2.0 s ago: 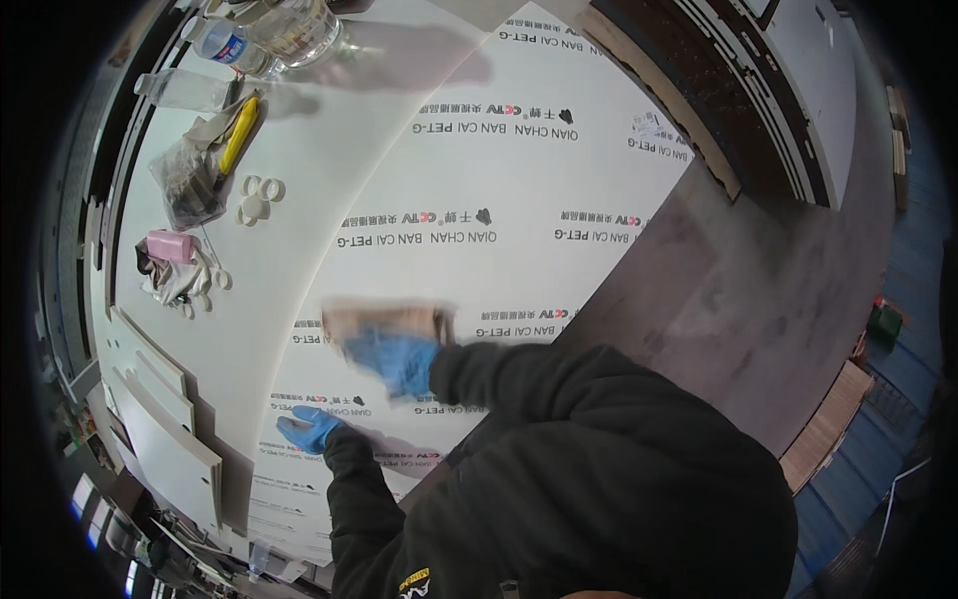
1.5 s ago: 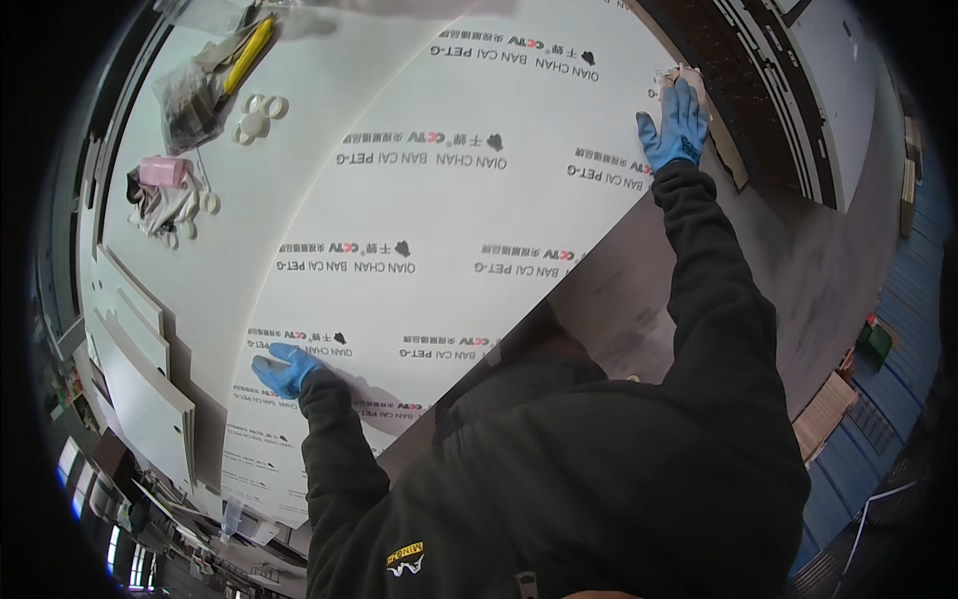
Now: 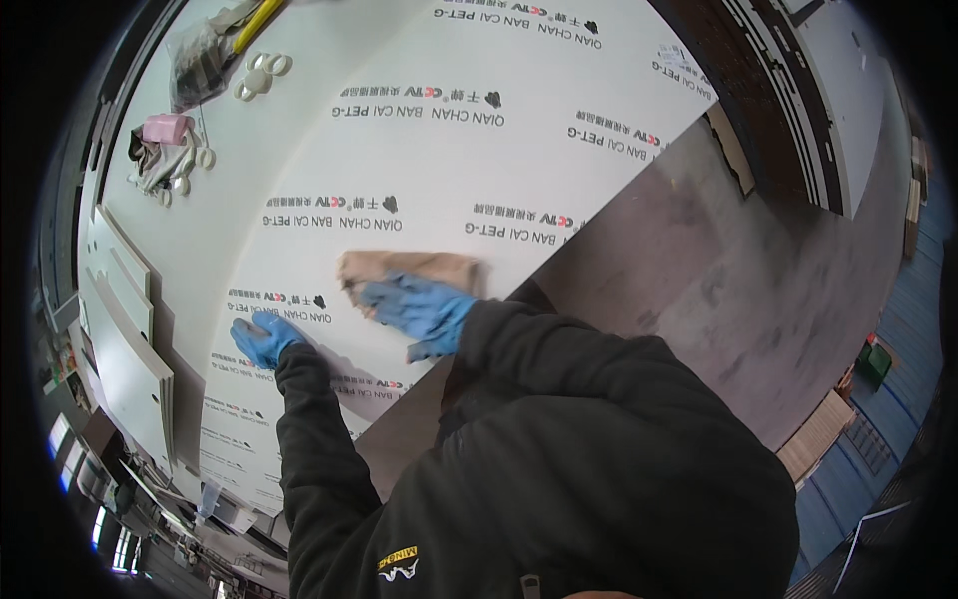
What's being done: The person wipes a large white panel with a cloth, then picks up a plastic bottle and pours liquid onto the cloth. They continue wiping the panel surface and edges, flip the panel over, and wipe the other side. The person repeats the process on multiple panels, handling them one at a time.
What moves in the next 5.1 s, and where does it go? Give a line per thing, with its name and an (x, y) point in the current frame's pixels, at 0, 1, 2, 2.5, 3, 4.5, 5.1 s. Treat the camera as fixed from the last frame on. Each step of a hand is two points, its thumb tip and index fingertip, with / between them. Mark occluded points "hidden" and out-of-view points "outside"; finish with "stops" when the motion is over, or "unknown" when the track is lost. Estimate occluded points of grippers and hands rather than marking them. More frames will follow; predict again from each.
tan wiping cloth: (409, 276) (710, 72) (316, 434) (412, 296) (406, 230) (282, 460) (341, 377)
left hand: (256, 315)/(253, 323) (259, 318)/(260, 329) (265, 458)/(263, 459) (281, 460)/(275, 469) (285, 462)/(278, 471) (263, 478)/(260, 486) (264, 479)/(260, 486)
right hand: (409, 354)/(368, 293) (652, 78)/(684, 55) (345, 469)/(308, 456) (381, 329)/(385, 284) (373, 263)/(378, 214) (297, 484)/(271, 457) (328, 384)/(324, 357)

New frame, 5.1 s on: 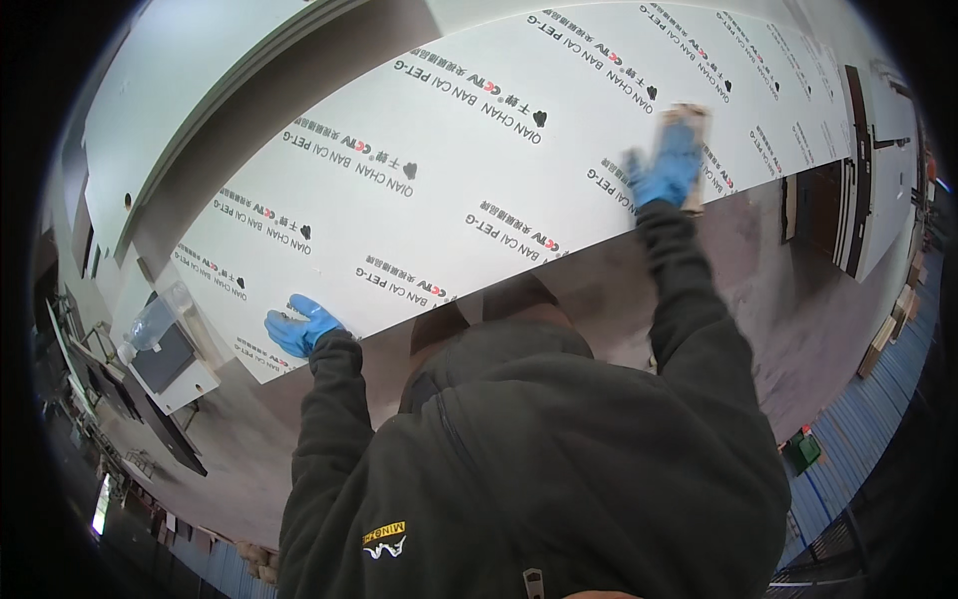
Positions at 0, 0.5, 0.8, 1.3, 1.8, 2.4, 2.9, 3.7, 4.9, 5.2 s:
tan wiping cloth: (686, 147) (450, 214) (679, 159) (738, 143) (288, 153) (209, 243) (264, 339) (307, 282) (252, 291) (213, 281)
clear plastic bottle with white cap: (156, 317) (156, 317) (156, 317) (156, 317) (156, 317) (156, 317) (149, 317) (257, 393) (250, 381) (203, 387)
left hand: (296, 299)/(273, 313) (300, 291)/(275, 306) (301, 291)/(274, 305) (305, 296)/(277, 310) (316, 325)/(284, 318) (187, 319)/(161, 338) (167, 295)/(140, 307) (255, 384)/(266, 344) (259, 377)/(260, 334) (211, 379)/(200, 352)
right hand: (622, 154)/(668, 123) (419, 292)/(424, 235) (627, 155)/(671, 134) (698, 110)/(734, 117) (252, 200)/(251, 146) (230, 291)/(205, 268) (279, 381)/(253, 364) (307, 271)/(302, 254) (266, 308)/(259, 283) (231, 312)/(211, 303)

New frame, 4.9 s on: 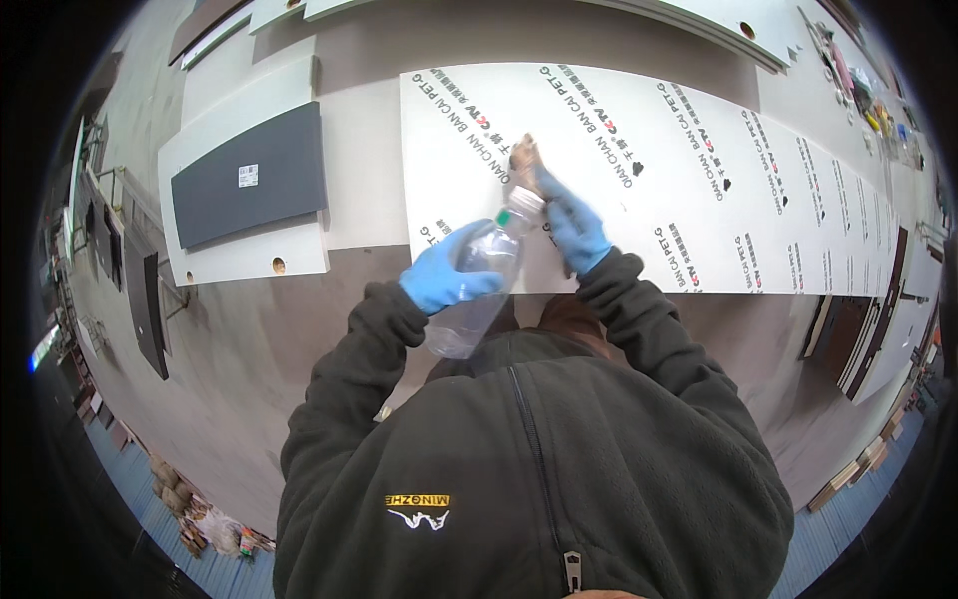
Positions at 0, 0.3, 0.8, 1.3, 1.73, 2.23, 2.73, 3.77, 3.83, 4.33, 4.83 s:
tan wiping cloth: (531, 180) (449, 138) (444, 272) (453, 190) (460, 102) (465, 275) (793, 263) (699, 94) (738, 100) (833, 250) (576, 191)
clear plastic bottle with white cap: (479, 277) (358, 252) (294, 155) (303, 91) (307, 114) (314, 101) stops
left hand: (495, 277)/(489, 231) (371, 250)/(349, 212) (288, 146)/(275, 126) (341, 81)/(281, 77) (348, 103)/(275, 104) (346, 213)/(286, 220) (371, 284)/(328, 292) (435, 325)/(404, 339) (450, 325)/(417, 340) (525, 330)/(486, 346) (547, 386)/(521, 399)
right hand: (548, 207)/(542, 177) (447, 187)/(424, 161) (460, 310)/(429, 306) (450, 243)/(432, 218) (454, 149)/(443, 120) (482, 319)/(445, 304) (757, 247)/(787, 238) (622, 132)/(634, 84) (690, 134)/(706, 95) (807, 213)/(825, 212) (561, 248)/(546, 196)

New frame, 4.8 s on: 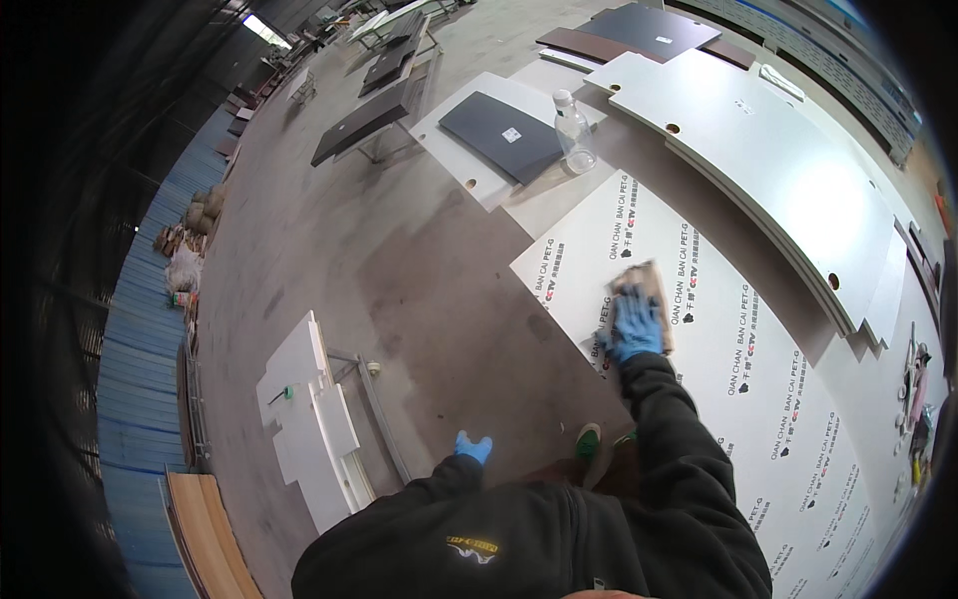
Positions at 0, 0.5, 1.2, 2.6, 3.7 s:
tan wiping cloth: (644, 299) (689, 441) (821, 548) (895, 492) (895, 492)
large white panel with printed film: (718, 374) (718, 374) (718, 374) (789, 506) (827, 535)
left hand: (491, 438)/(464, 431) (538, 440)/(511, 429) (641, 494)/(629, 487) (733, 525)/(732, 523) (837, 496)/(845, 492)
right hand: (604, 335)/(627, 298) (662, 466)/(657, 444) (806, 553)/(821, 537) outside/(787, 582) unknown

